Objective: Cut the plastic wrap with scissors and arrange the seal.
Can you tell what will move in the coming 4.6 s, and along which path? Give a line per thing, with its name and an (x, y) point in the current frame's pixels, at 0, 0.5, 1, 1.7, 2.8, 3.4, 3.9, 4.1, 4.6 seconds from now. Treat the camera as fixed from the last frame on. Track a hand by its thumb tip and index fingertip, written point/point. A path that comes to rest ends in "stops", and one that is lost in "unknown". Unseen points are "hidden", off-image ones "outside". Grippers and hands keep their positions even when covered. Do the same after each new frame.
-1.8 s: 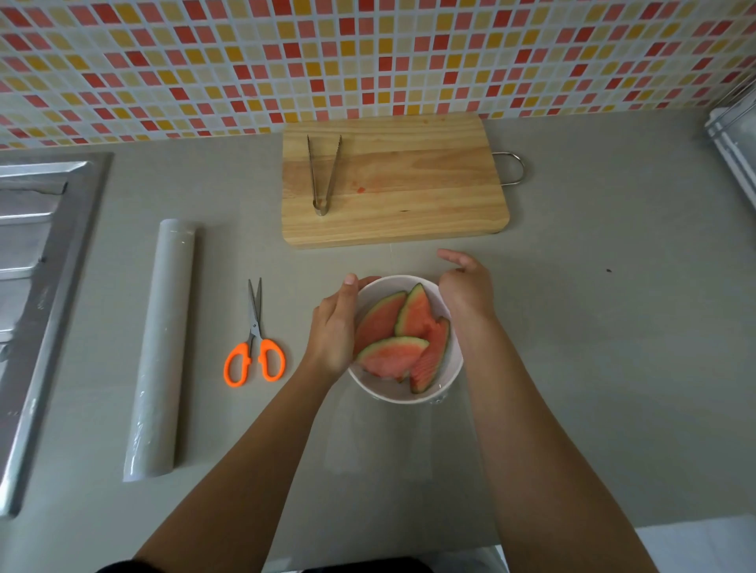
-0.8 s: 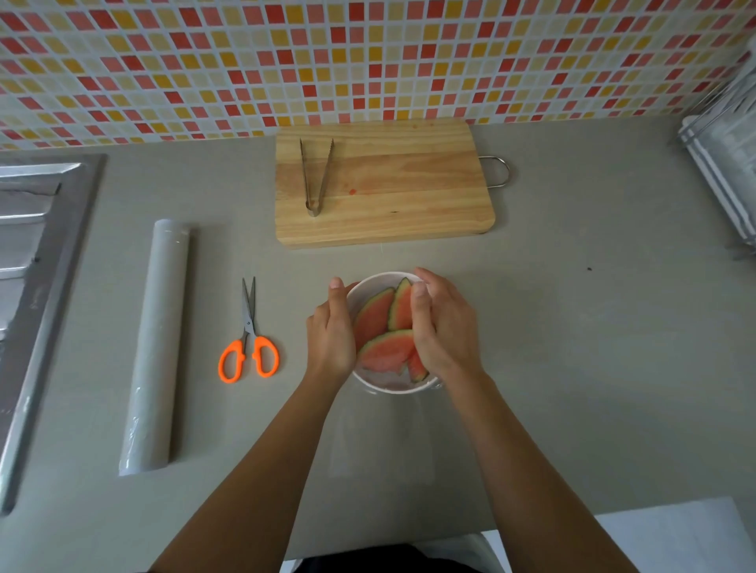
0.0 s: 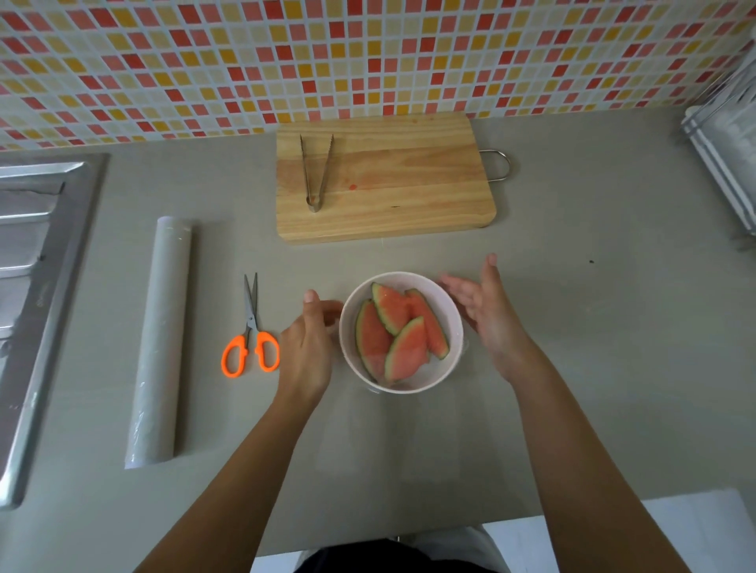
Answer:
pink bowl of watermelon slices covered in plastic wrap: (400, 332) (401, 333) (401, 334) (402, 332) (403, 317) (394, 319) (393, 318) (393, 317) (389, 324)
left hand: (305, 291)/(353, 300) (348, 261)/(394, 275) (319, 270)/(359, 261) (317, 321)/(345, 296) (325, 325)/(360, 315) (304, 297)/(327, 285) (325, 293)/(348, 275) (316, 296)/(350, 283) (289, 301)/(317, 284)
right hand: (487, 257)/(421, 282) (465, 254)/(403, 279) (476, 259)/(426, 255) (517, 316)/(473, 289) (495, 287)/(430, 282) (494, 327)/(459, 299) (467, 289)/(431, 276) (476, 286)/(430, 289) (468, 311)/(442, 323)

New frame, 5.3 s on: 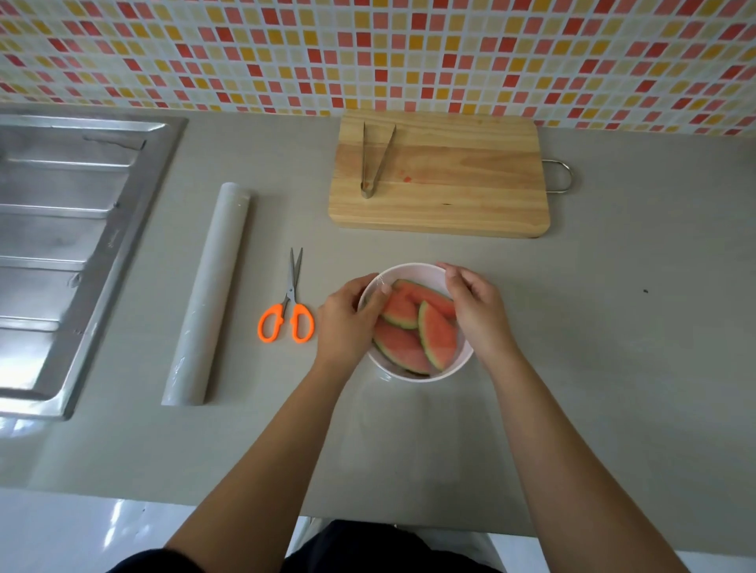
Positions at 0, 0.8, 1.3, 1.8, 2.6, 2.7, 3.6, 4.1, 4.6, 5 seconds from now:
left hand: (383, 285)/(387, 279) (356, 282)/(382, 283) (390, 289)/(392, 298) (385, 301)/(388, 301) (382, 297)/(384, 305) (382, 300)/(386, 307) (362, 257)/(367, 273) (369, 273)/(374, 280) (383, 256)/(369, 249) (380, 266)/(368, 257)
right hand: (446, 270)/(431, 267) (457, 280)/(434, 277) (446, 266)/(431, 269) (441, 268)/(426, 270) (440, 269)/(426, 271) (440, 270)/(426, 270) (441, 273)/(430, 274) (441, 249)/(415, 278) (397, 260)/(404, 272) (402, 257)/(403, 257)

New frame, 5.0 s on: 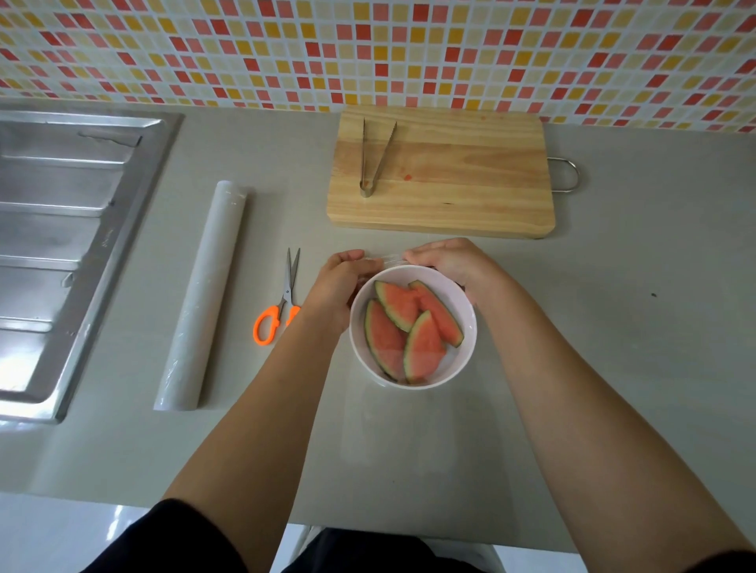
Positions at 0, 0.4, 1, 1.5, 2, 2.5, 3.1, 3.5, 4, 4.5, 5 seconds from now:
pink bowl of watermelon slices covered in plastic wrap: (412, 326) (412, 327) (413, 329) (413, 330) (416, 332) (417, 329) (411, 330) (409, 326) (411, 325) (411, 324) (420, 274)
left hand: (379, 267)/(367, 258) (375, 278)/(380, 269) (363, 299)/(372, 260) (327, 277)/(358, 263) (344, 281)/(393, 286) (322, 288)/(385, 298) (325, 324)/(355, 304) (328, 302)/(371, 304) (323, 304)/(339, 324) (353, 353)/(353, 308) (400, 327)/(380, 255)
right hand: (401, 259)/(403, 258) (413, 267)/(409, 245) (432, 266)/(427, 222) (435, 250)/(405, 245) (447, 231)/(397, 274) (465, 234)/(405, 271) (479, 249)/(416, 266) (481, 254)/(415, 271) (486, 254)/(419, 273) (434, 408)/(468, 319) (424, 334)/(457, 259)

